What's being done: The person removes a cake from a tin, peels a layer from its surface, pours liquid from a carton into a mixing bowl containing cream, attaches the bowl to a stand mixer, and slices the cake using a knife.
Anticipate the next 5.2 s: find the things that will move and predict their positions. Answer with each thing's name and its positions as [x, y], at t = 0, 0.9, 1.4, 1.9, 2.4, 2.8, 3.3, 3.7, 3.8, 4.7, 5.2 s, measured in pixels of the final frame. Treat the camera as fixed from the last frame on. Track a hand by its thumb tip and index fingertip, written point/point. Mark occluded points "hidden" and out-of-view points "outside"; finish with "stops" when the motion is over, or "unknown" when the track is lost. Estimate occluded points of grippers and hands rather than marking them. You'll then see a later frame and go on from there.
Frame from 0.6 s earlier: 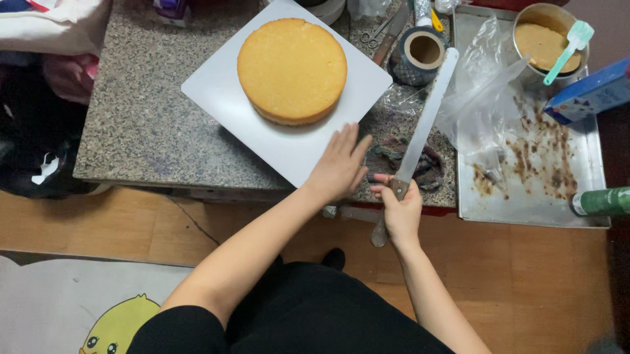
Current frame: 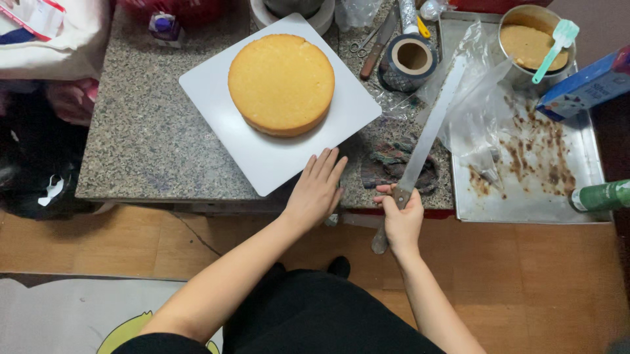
long serrated knife with wooden handle: [423, 149] [429, 154] [420, 159] [417, 158] [429, 156] [416, 154] [407, 147] [427, 149] [429, 151] [433, 153] [414, 151]
left hand: [340, 189]/[343, 155] [362, 159]/[362, 129] [328, 191]/[321, 157] [359, 167]/[346, 131] [364, 195]/[371, 162] [334, 181]/[325, 141] [324, 173]/[300, 143] [335, 175]/[319, 145] [350, 189]/[346, 158] [355, 176]/[347, 151] [281, 167]/[268, 142]
right hand: [387, 195]/[392, 186] [391, 200]/[395, 192] [384, 204]/[388, 194] [382, 206]/[387, 196] [390, 203]/[396, 194] [383, 202]/[389, 193] [374, 196]/[380, 187] [386, 195]/[393, 187] [388, 195]/[395, 188] [395, 194]/[401, 189] [378, 196]/[385, 189]

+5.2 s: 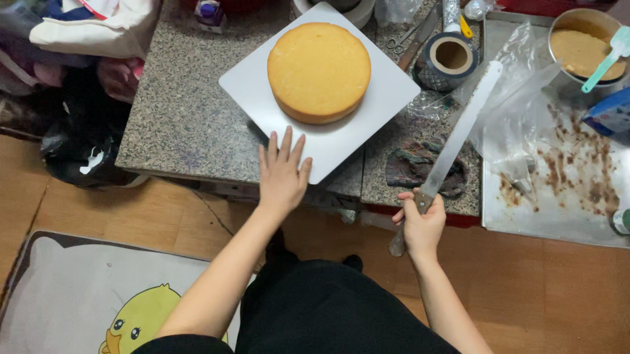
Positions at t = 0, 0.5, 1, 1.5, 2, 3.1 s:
long serrated knife with wooden handle: [449, 153] [416, 148] [455, 106] [412, 109] [379, 112] [372, 113]
left hand: [312, 161]/[301, 136] [273, 131]/[258, 103] [271, 132]/[256, 105] [294, 100]/[282, 67] [343, 69]/[325, 31] unknown
right hand: [408, 197]/[415, 190] [386, 190]/[391, 183] [415, 166]/[441, 143] [405, 167]/[411, 153] [374, 168]/[387, 145] [371, 169]/[382, 146]

